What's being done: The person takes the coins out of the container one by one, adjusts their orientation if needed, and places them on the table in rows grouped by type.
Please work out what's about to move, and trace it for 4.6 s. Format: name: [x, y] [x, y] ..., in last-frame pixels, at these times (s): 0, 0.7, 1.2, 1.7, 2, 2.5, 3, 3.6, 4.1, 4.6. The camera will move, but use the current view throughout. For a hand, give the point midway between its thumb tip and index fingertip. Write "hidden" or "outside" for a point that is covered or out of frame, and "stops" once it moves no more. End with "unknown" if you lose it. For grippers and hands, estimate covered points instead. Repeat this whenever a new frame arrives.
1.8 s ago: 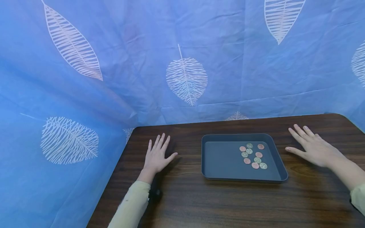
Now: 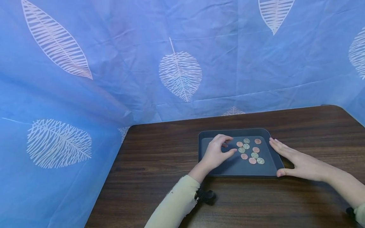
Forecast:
copper coin: [244, 156] [244, 156] [244, 157] [244, 156] [244, 156] [244, 154] [231, 146] [204, 138] [183, 138] [170, 144]
left hand: [239, 145] [251, 152] [251, 157] [250, 158] [251, 157] [249, 154] [236, 145] [209, 136] [187, 136] [175, 142]

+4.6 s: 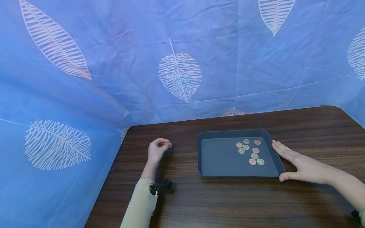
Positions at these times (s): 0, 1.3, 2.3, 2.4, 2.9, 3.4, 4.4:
left hand: [175, 143] [171, 147] [204, 131] [208, 131] [232, 136] [253, 146] [261, 160]

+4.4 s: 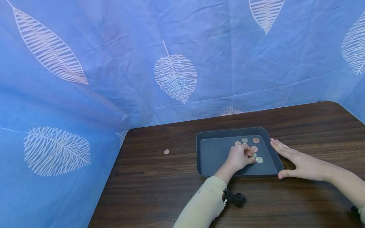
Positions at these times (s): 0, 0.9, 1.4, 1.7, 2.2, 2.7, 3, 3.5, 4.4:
copper coin: [252, 159] [251, 160] [251, 159] [251, 160] [249, 159] [250, 158] [251, 154] [233, 144] [189, 139]
left hand: [259, 158] [257, 159] [257, 159] [256, 160] [256, 160] [257, 159] [257, 153] [239, 142] [193, 137]

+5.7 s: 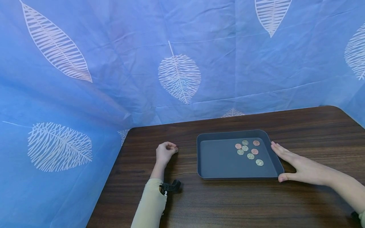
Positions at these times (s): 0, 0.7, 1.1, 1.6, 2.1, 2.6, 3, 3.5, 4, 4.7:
left hand: [181, 148] [180, 147] [179, 145] [192, 134] [217, 136] [235, 143] [245, 148] [246, 151] stops

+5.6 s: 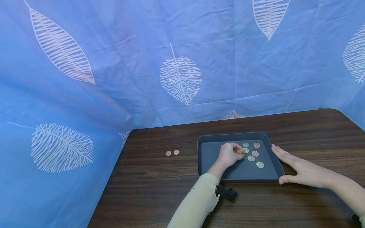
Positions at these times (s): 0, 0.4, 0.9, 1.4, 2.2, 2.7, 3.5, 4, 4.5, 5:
gold coin: [243, 155] [241, 149] [218, 144] [190, 144] [168, 155] [168, 159] stops
left hand: [249, 154] [245, 148] [223, 142] [195, 142] [172, 153] [172, 157] [172, 159] [171, 157] [179, 146] [207, 138]

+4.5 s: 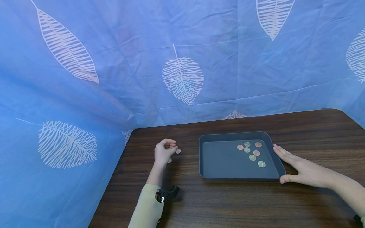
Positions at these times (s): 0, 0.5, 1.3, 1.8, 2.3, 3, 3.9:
left hand: [181, 145] [208, 138] [243, 144] [257, 153] [259, 155] [259, 158] [259, 159]

